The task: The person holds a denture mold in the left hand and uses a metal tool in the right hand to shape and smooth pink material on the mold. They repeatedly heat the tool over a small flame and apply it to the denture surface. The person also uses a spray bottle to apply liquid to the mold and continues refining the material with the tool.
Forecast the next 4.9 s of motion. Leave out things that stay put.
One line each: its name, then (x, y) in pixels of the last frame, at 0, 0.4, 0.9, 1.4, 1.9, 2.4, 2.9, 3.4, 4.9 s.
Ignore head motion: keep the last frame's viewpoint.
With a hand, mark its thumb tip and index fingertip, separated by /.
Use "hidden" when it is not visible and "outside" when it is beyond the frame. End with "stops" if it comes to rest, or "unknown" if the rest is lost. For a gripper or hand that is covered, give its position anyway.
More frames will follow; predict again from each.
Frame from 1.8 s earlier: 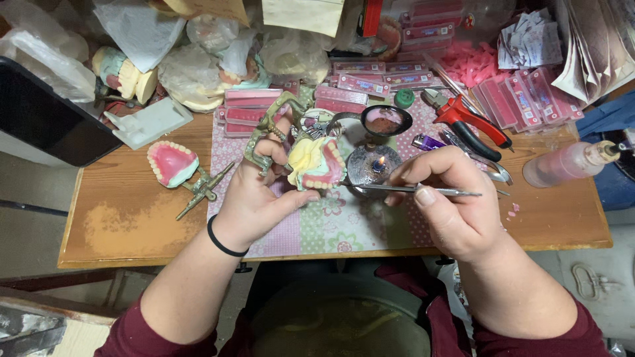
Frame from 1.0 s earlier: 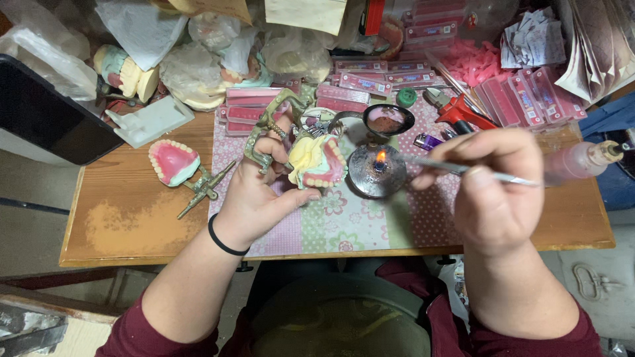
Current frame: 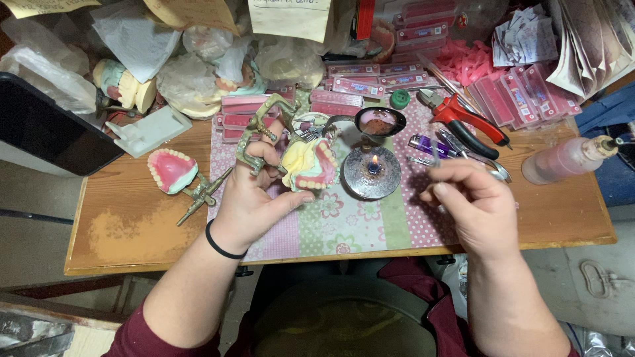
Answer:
metal wax spatula: (437, 164) (423, 183) (420, 182) (428, 186) stops
right hand: (438, 185)/(435, 175) (439, 191)/(430, 186) (433, 189)/(431, 177) (445, 191)/(445, 205) (466, 218)/(442, 215) (444, 193)/(471, 187) (450, 193)/(468, 178) (448, 191)/(464, 177) (449, 192)/(458, 179)

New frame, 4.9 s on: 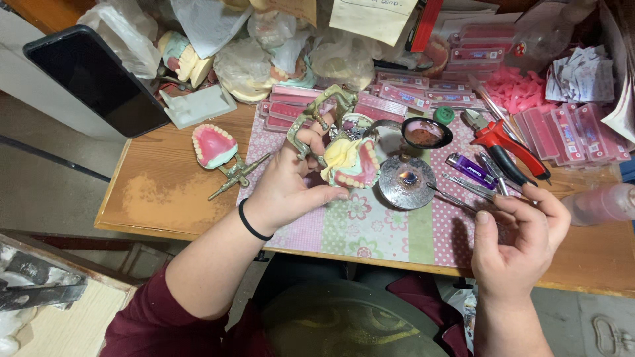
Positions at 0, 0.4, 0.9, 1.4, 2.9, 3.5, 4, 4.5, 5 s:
lower denture cast on brass articulator frame: (337, 153) (338, 150) (228, 187) (162, 203) (231, 169) stops
upper denture cast with brass hinge: (216, 149) (216, 149) (216, 149) (217, 143) (326, 222) (323, 215) (311, 205) stops
left hand: (348, 194)/(319, 156) (346, 189)/(318, 154) (245, 229)/(200, 193) (179, 238)/(125, 215) (215, 214)/(185, 193) (334, 248)/(311, 181) (330, 237)/(314, 174) (327, 243)/(324, 187) (322, 240)/(318, 184)
right hand: (487, 212)/(500, 201) (489, 210)/(502, 202) (346, 232)/(348, 214) (228, 196)/(251, 181) (363, 175)/(363, 159) (364, 174)/(365, 156) (449, 194)/(451, 184) (506, 203)/(502, 195) (546, 194)/(548, 202)

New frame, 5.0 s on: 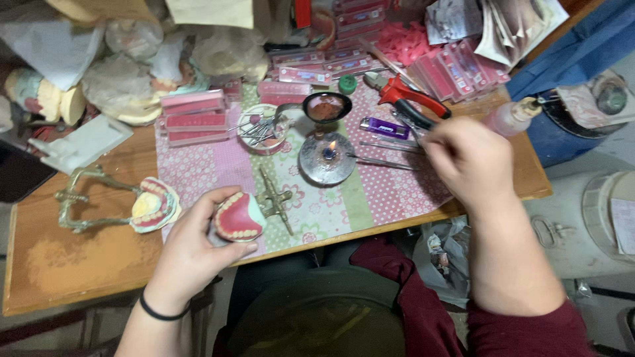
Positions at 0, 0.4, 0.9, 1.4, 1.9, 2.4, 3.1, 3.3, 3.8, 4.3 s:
upper denture cast with brass hinge: (241, 215) (232, 202) (228, 197) (229, 199) (226, 204) (220, 204) (213, 196) stops
squeeze bottle of pink liquid with nozzle: (510, 118) (516, 124) (339, 199) (297, 200) (295, 198) (291, 204) (288, 211) (291, 211) (271, 219) (274, 219)
left hand: (254, 247)/(235, 193) (251, 232)/(219, 174) (250, 231)/(217, 169) (250, 232)/(221, 171) (247, 234)/(217, 176) (243, 232)/(210, 176) (242, 224)/(198, 165) (236, 219)/(187, 163) (241, 214)/(191, 164) (241, 213)/(187, 163)
right hand: (437, 138)/(440, 145) (484, 132)/(520, 120) (316, 234)/(341, 182) (276, 234)/(296, 188) (274, 230)/(296, 189) (271, 238)/(292, 194) (273, 237)/(287, 202) (277, 236)/(290, 200) (256, 248)/(268, 208) (259, 246)/(269, 206)

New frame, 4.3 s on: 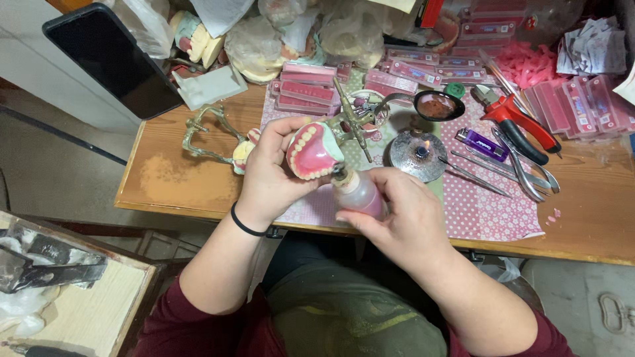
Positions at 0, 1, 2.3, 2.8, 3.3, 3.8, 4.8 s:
upper denture cast with brass hinge: (316, 151) (307, 185) (335, 180) stops
long double-ended metal wax carver: (486, 166) (486, 166) (488, 155) (523, 145) (453, 208) (398, 200) (384, 200)
squeeze bottle of pink liquid with nozzle: (358, 194) (552, 150) (609, 169) stops
left hand: (335, 179)/(303, 120) (319, 214)/(294, 167) (340, 210)/(340, 159) (341, 210)/(339, 160) (335, 213)/(341, 159) (338, 210)/(341, 158) (337, 207)/(341, 156)
right hand: (342, 213)/(364, 179) (523, 160)/(570, 140) (493, 165)/(484, 160) (528, 144)/(505, 148) (406, 195)/(404, 179) (359, 190)/(373, 191) (356, 187)/(365, 189)

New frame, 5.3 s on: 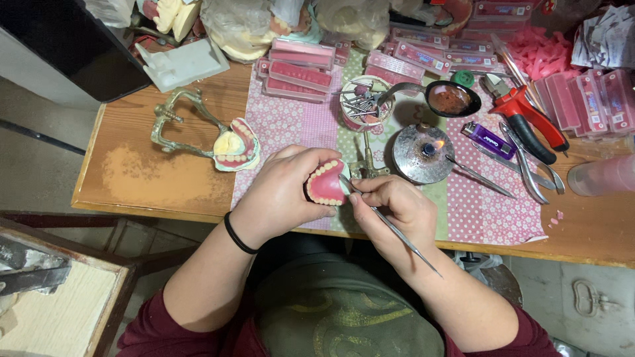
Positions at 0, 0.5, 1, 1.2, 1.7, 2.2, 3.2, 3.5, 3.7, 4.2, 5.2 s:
upper denture cast with brass hinge: (329, 183) (330, 182) (330, 182) (330, 180) (328, 180) (323, 167) stops
long double-ended metal wax carver: (391, 226) (392, 222) (394, 220) (398, 208) (397, 209) (401, 200) (392, 192) (399, 198) (398, 192) (406, 192) (413, 191)
left hand: (331, 213)/(336, 157) (333, 211)/(337, 153) (332, 212)/(337, 154) (332, 212)/(338, 153) (330, 210)/(338, 149) (327, 199)/(334, 133) (321, 194)/(330, 131) (323, 197)/(333, 135) stops
right hand: (353, 196)/(363, 203) (354, 192)/(364, 196) (351, 198)/(362, 204) (353, 190)/(364, 191) (351, 196)/(365, 201) (355, 185)/(374, 185) (347, 182)/(362, 182) (351, 189)/(369, 191) (350, 182)/(368, 181) stops

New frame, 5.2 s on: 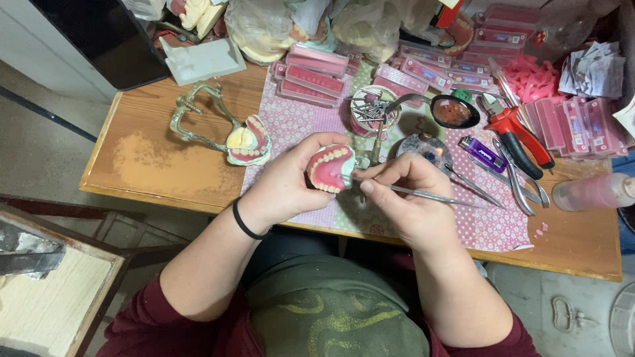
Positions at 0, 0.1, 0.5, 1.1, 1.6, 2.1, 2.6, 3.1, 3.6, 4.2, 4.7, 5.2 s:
upper denture cast with brass hinge: (332, 169) (332, 169) (332, 169) (332, 167) (333, 168) (332, 166) (332, 165) (330, 164) (330, 163) (323, 158) (312, 150) (310, 153)
long double-ended metal wax carver: (417, 192) (408, 194) (420, 194) (406, 196) (416, 192) (453, 196) (576, 103) (578, 93) (552, 111) (442, 209) (414, 212) (392, 224)
left hand: (329, 193)/(346, 136) (329, 193)/(345, 137) (329, 192)/(347, 136) (330, 192)/(346, 137) (329, 192)/(347, 137) (329, 191)/(344, 136) (333, 193)/(343, 141) (331, 193)/(341, 141) (333, 193)/(339, 138) (326, 192)/(334, 147) (300, 182)/(323, 141) (331, 193)/(322, 137)
right hand: (357, 184)/(372, 185) (357, 185)/(373, 185) (358, 185)/(376, 188) (352, 186)/(370, 183) (357, 183)/(373, 183) (384, 189)/(400, 189) (502, 111)/(525, 103) (513, 103)/(528, 103) (530, 108)/(541, 109) (403, 185)/(409, 174) (377, 185)/(384, 179) (360, 197)/(364, 193)

